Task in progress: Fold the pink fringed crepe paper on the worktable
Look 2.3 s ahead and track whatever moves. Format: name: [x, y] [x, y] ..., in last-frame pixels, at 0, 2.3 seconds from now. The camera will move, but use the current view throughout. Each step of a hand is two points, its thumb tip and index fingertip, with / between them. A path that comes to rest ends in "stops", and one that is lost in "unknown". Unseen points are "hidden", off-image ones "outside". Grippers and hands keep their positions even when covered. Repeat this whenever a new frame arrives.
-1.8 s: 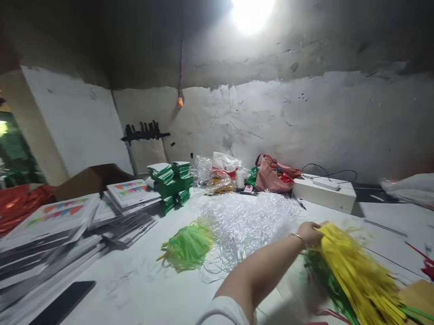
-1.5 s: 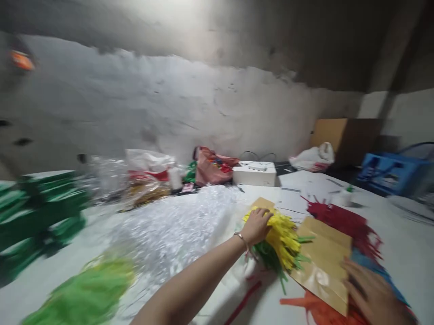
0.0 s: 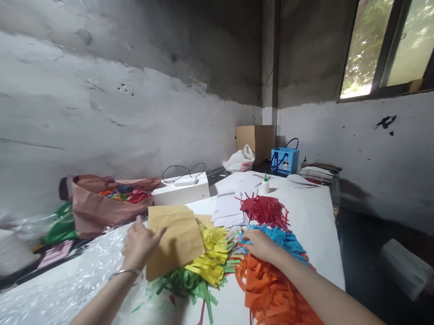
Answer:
brown paper sheet: [174, 238] [151, 264]
left hand: [170, 223]/[162, 215] [203, 299]/[201, 243]
right hand: [239, 245]/[240, 242] [250, 185]/[249, 199]

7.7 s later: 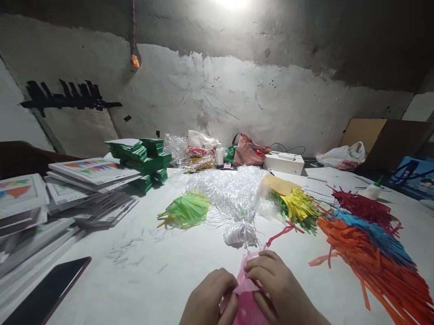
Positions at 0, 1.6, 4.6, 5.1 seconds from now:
pink paper tassel bundle: [248, 291] [286, 194] [275, 199] [275, 199]
pink fringed crepe paper sheet: hidden [372, 283] [226, 275] [224, 272]
left hand: [231, 291]/[237, 295] [303, 165]/[295, 162] unknown
right hand: [259, 286]/[247, 284] [419, 302]/[396, 288] [237, 285]/[239, 302] [236, 276]/[232, 290]

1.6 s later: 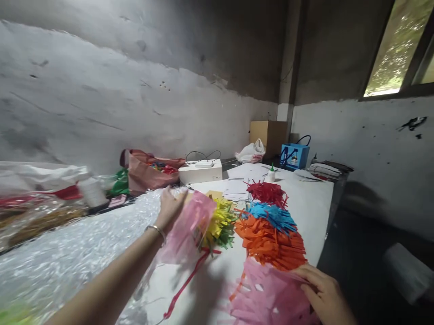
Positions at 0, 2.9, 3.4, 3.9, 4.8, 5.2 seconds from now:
pink paper tassel bundle: [189, 226] [182, 237] stops
pink fringed crepe paper sheet: [273, 291] outside outside outside outside outside
stack of pink fringed crepe paper: [273, 302] hidden hidden outside stops
right hand: [300, 284]/[287, 282] outside outside outside outside outside

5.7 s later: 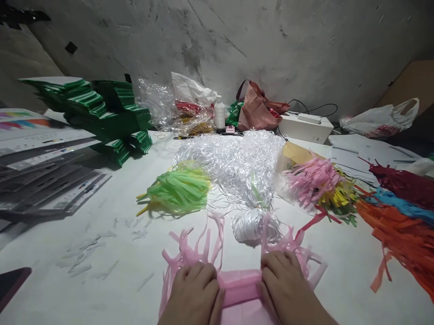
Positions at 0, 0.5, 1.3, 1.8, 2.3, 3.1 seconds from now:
pink fringed crepe paper sheet: [240, 287] [243, 282] [240, 296] [244, 301] [246, 300] [242, 297]
left hand: [218, 287]/[217, 296] [217, 280]/[218, 295] [229, 296]/[228, 316] [225, 297]/[226, 310] [225, 296]/[228, 304] [233, 299]/[235, 312]
right hand: [262, 273]/[261, 284] [269, 263]/[260, 269] [260, 292]/[255, 302] [265, 293]/[263, 306] [265, 285]/[265, 297] [258, 296]/[253, 308]

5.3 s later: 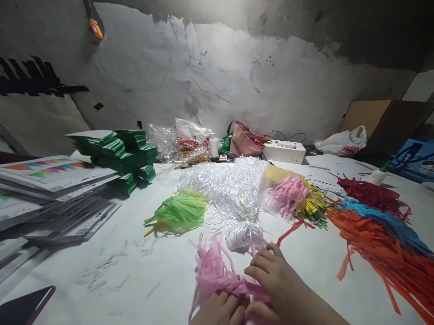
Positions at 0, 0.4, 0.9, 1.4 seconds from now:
pink fringed crepe paper sheet: [236, 286] [242, 262] [294, 196] [419, 278]
left hand: [245, 311]/[244, 305] [245, 309]/[246, 298] [239, 310]/[244, 291] unknown
right hand: [246, 290]/[248, 282] [260, 247]/[255, 260] [314, 180]/[307, 182] [336, 295]/[314, 287]

